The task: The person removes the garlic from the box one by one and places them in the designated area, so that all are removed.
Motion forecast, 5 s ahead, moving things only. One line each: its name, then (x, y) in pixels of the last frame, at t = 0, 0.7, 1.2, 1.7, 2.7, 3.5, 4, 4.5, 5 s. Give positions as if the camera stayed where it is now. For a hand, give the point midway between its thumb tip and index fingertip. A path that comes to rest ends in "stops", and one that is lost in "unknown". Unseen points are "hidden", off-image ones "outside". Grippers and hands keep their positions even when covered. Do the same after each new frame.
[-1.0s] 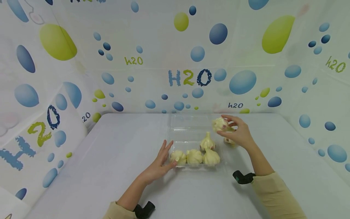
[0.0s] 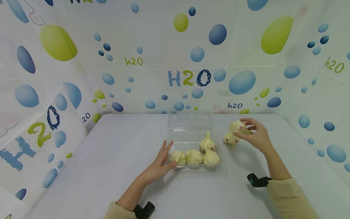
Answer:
garlic bulb: (238, 128) (248, 130) (248, 132) (251, 134) (251, 138) (248, 139) stops
right hand: (233, 126) (243, 128) (245, 130) (247, 131) (247, 134) (243, 134) (241, 133) (244, 129) (249, 126)

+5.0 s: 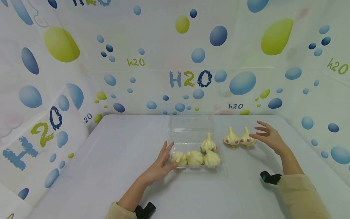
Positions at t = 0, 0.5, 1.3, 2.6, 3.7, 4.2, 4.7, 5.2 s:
right hand: (250, 127) (248, 125) (235, 124) (209, 130) (198, 136) (196, 137) (193, 139) (192, 140)

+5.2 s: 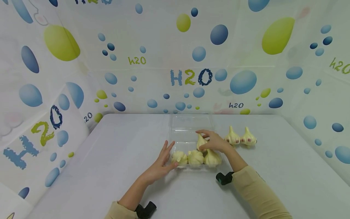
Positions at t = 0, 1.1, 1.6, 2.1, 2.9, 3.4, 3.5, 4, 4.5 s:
garlic bulb: (203, 144) (205, 135) (210, 131) (218, 130) (237, 129) (248, 128) (250, 128) (258, 129) (264, 130)
right hand: (193, 140) (197, 129) (203, 125) (211, 124) (231, 122) (243, 121) (245, 120) (253, 121) (258, 123)

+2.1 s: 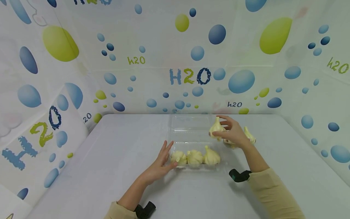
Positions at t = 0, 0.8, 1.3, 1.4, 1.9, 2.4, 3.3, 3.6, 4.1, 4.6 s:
garlic bulb: (217, 130) (236, 128) (247, 127) (249, 127) (257, 128) (262, 129) (264, 135) (263, 137) stops
right hand: (210, 123) (230, 122) (242, 120) (244, 120) (252, 120) (257, 122) (258, 128) (257, 130) stops

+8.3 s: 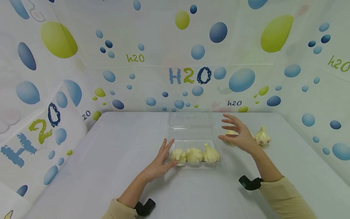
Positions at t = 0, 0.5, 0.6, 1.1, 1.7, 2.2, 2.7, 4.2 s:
right hand: (217, 125) (205, 129) (202, 130) (193, 133) (183, 136) (175, 144) (172, 150) (170, 155)

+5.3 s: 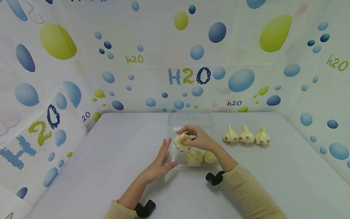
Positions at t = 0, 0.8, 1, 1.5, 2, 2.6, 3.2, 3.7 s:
garlic bulb: (183, 142) (200, 137) (204, 136) (213, 134) (224, 134) (232, 135) (238, 139) (237, 144)
right hand: (175, 139) (193, 132) (197, 131) (207, 129) (218, 129) (227, 129) (232, 134) (231, 140)

